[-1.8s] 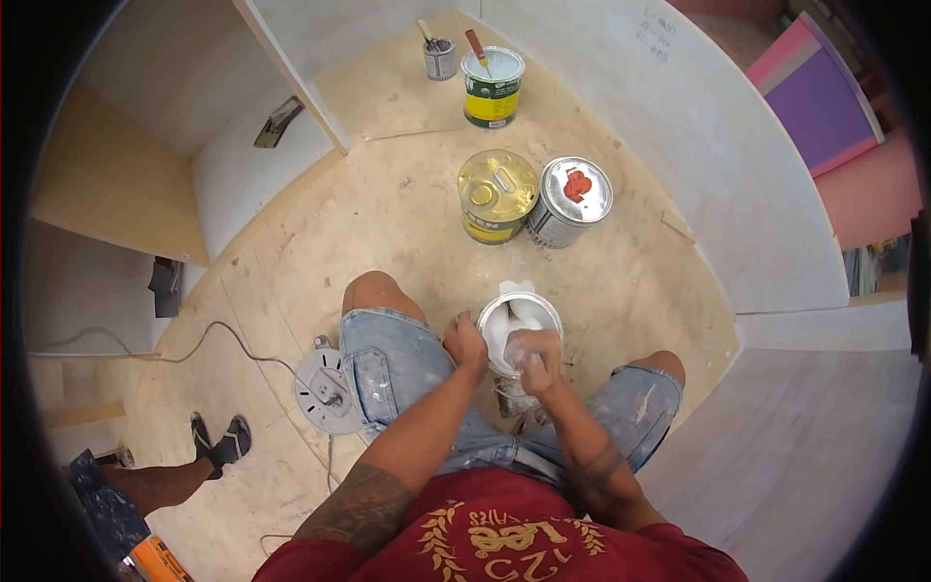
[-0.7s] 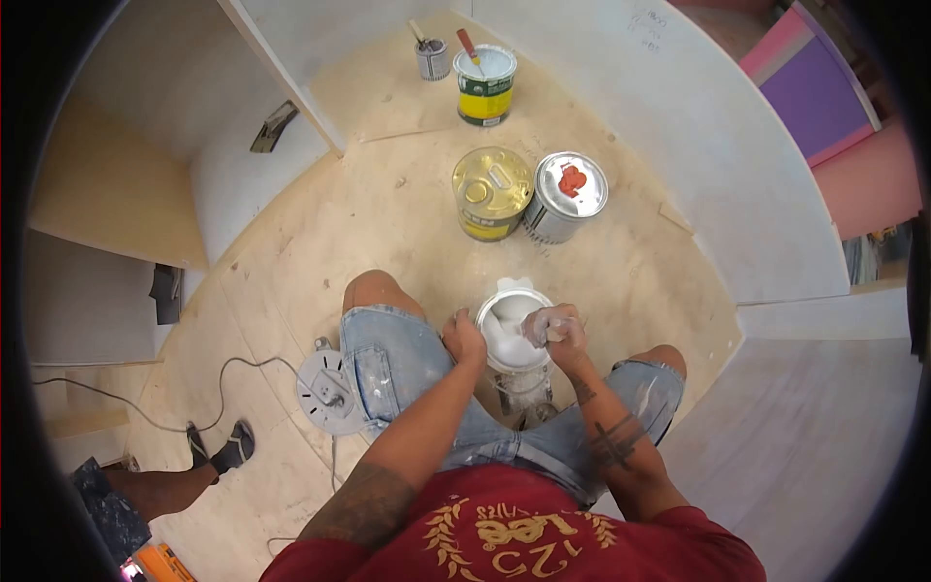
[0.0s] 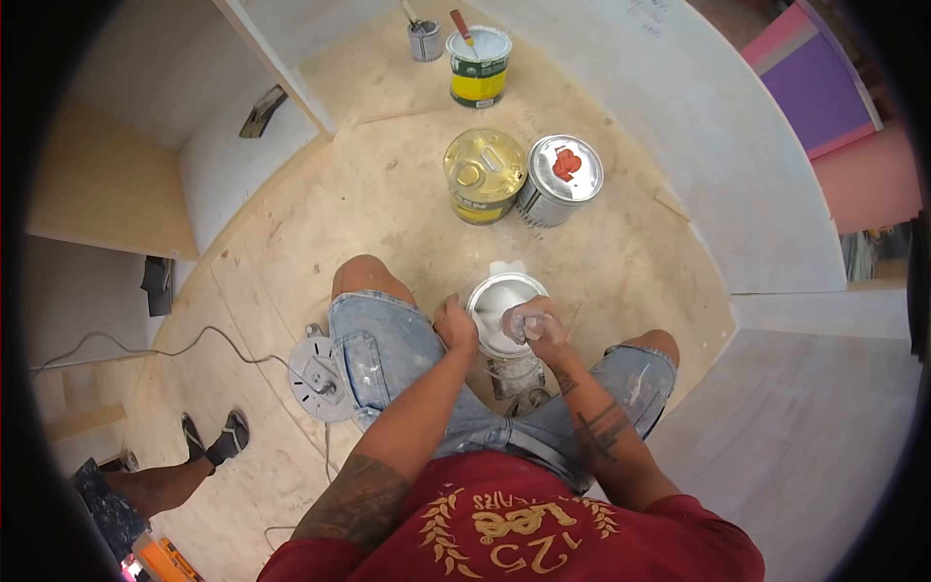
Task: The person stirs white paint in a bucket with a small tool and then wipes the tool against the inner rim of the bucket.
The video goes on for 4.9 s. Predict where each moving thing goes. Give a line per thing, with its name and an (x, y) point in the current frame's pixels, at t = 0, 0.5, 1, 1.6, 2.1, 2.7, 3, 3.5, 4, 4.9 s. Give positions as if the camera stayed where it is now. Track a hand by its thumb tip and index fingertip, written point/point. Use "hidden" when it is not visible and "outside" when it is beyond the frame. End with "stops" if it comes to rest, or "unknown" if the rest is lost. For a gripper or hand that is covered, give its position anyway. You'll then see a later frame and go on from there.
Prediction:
paint-covered stirring tool: (524, 327) (522, 327) (537, 313) (530, 319) (529, 314) (515, 322) (536, 317) (528, 321) (518, 343) (539, 342)
right hand: (540, 317)/(532, 333) (531, 309)/(523, 328) (540, 301)/(526, 302) (534, 302)/(527, 310) (543, 296)/(533, 316) (518, 313)/(515, 327) (535, 303)/(531, 326) (539, 311)/(530, 330) (524, 329)/(523, 342) (549, 349)/(543, 349)

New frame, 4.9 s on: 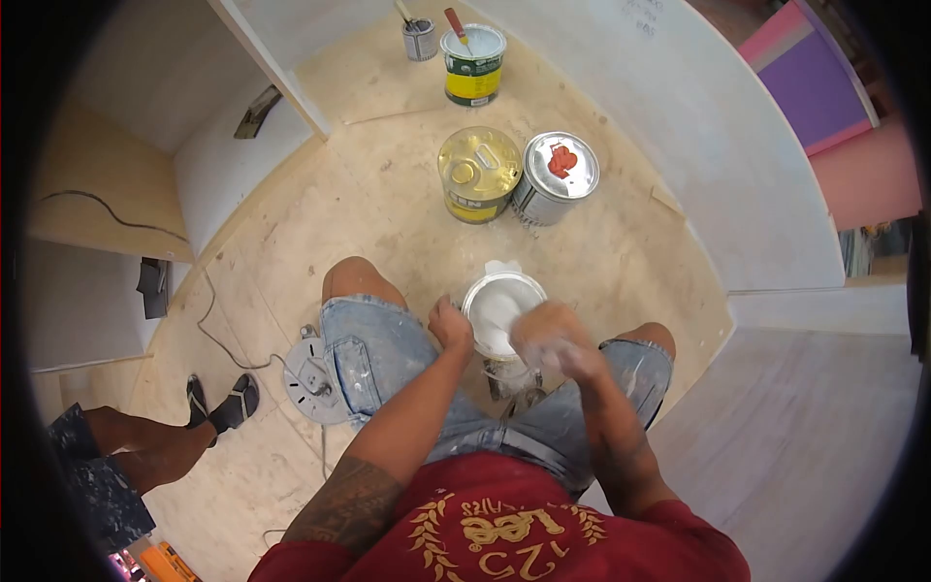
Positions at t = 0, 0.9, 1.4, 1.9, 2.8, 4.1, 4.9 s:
paint-covered stirring tool: (532, 345) (532, 333) (521, 330) (537, 322) (523, 326) (523, 326) (533, 337)
right hand: (543, 352)/(537, 351) (539, 324)/(530, 340) (531, 327)/(535, 342) (538, 302)/(523, 329) (543, 321)/(532, 336) (534, 324)/(529, 338) (552, 336)/(549, 345)

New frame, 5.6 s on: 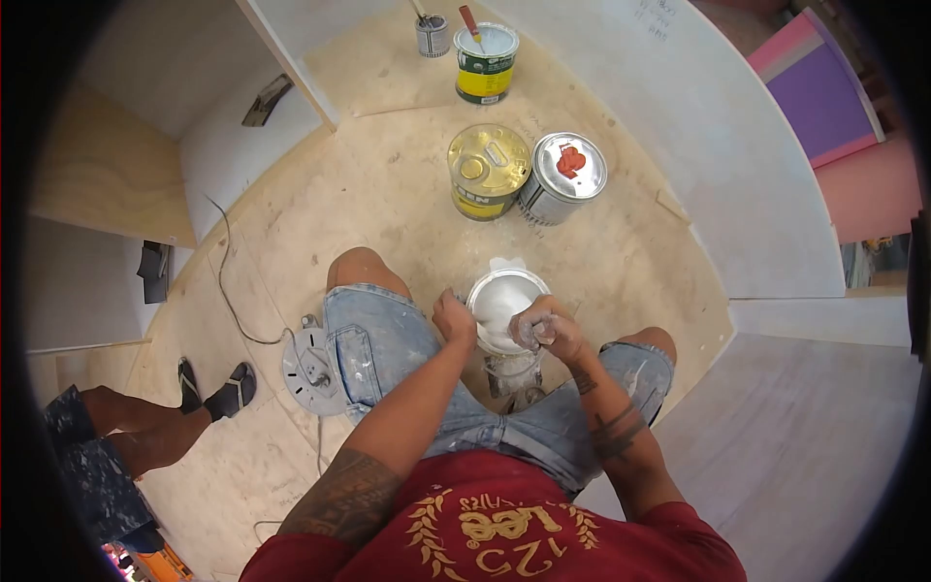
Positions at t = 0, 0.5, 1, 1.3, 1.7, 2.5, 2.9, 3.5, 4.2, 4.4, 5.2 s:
paint-covered stirring tool: (532, 330) (520, 338) (505, 367) (522, 345) (528, 349) (534, 350) (549, 335) (526, 317) (538, 319) (536, 325) (525, 309)
right hand: (548, 323)/(544, 343) (529, 342)/(528, 351) (501, 357)/(504, 357) (520, 341)/(521, 350) (519, 339)/(517, 344) (544, 343)/(540, 354) (548, 332)/(541, 341) (538, 303)/(533, 326) (559, 314)/(550, 334) (549, 313)/(540, 330) (538, 293)/(534, 315)

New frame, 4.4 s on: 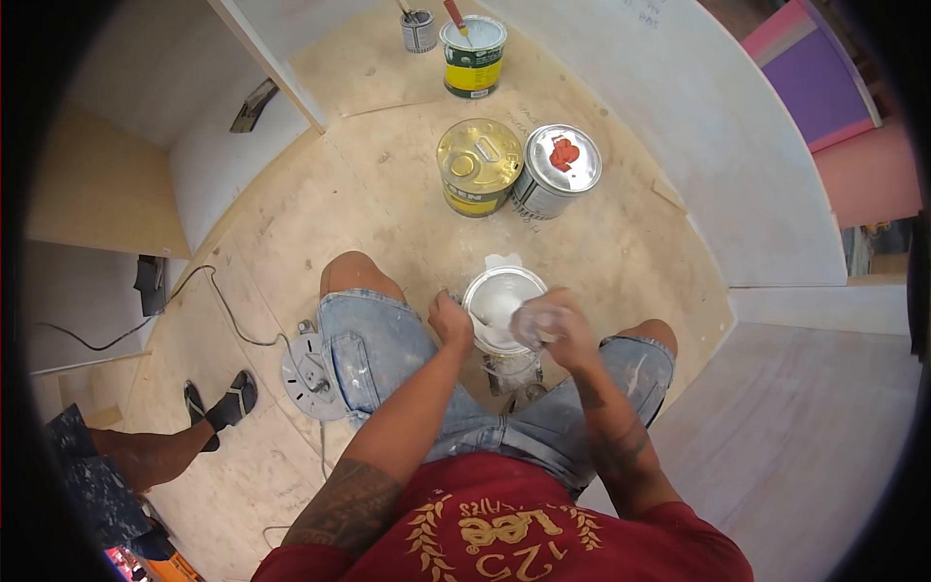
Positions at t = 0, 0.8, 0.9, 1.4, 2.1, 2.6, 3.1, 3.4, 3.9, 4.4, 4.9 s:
paint-covered stirring tool: (532, 326) (521, 310) (548, 313) (549, 308) (507, 324) (527, 310) (543, 303) (521, 318) (549, 332) (519, 333) (515, 336)
right hand: (545, 313)/(537, 330) (533, 293)/(530, 315) (562, 300)/(553, 320) (582, 297)/(564, 324) (506, 316)/(504, 331) (534, 289)/(521, 310) (553, 287)/(534, 297) (525, 300)/(523, 330) (547, 328)/(538, 341) (519, 350)/(521, 348) (521, 349)/(522, 350)

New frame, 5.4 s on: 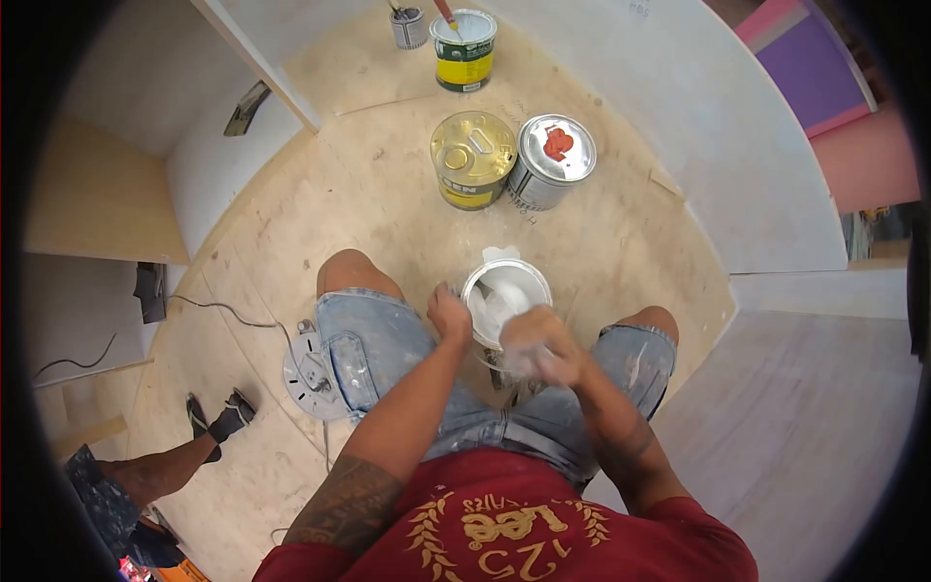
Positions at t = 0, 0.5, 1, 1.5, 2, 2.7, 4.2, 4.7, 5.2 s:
paint-covered stirring tool: (522, 349) (555, 344) (519, 323) (505, 314) (468, 341) (513, 301) (526, 292) (513, 299) (509, 302)
right hand: (528, 352)/(529, 356) (571, 353)/(561, 351) (538, 337)/(531, 342) (513, 320)/(509, 327) (458, 339)/(469, 343) (498, 291)/(504, 301) (564, 277)/(533, 297) (537, 287)/(519, 297) (525, 289)/(520, 311)

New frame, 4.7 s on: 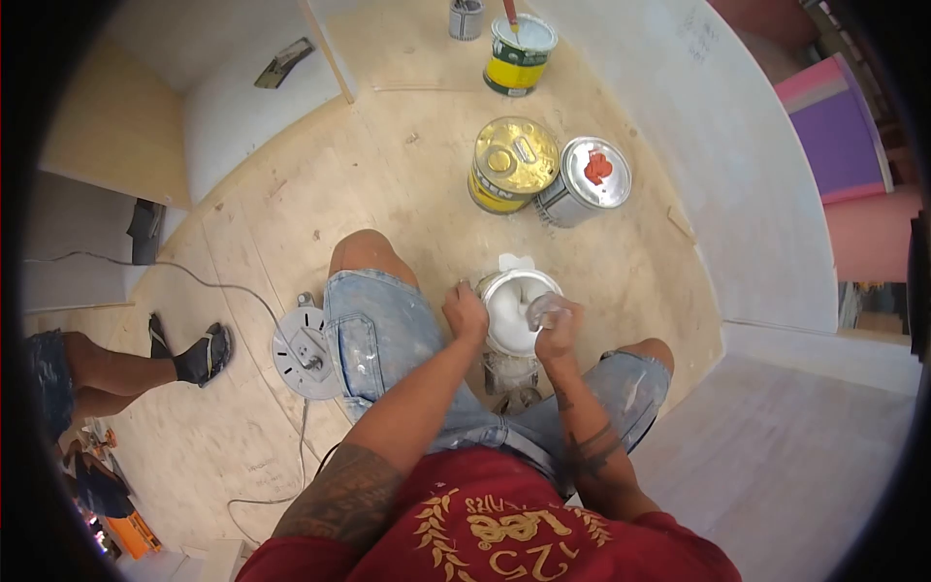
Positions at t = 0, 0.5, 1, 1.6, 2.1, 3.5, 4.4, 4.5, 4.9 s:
paint-covered stirring tool: (541, 313) (537, 315) (577, 330) (542, 309) (538, 313) (558, 355) (542, 368) (538, 339) (550, 323)
right hand: (568, 306)/(545, 311) (556, 305)/(544, 325) (600, 317)/(579, 336) (573, 299)/(541, 312) (557, 303)/(544, 326) (560, 356)/(550, 362) (542, 361)/(536, 363) (538, 342)/(531, 348) (551, 324)/(545, 330)

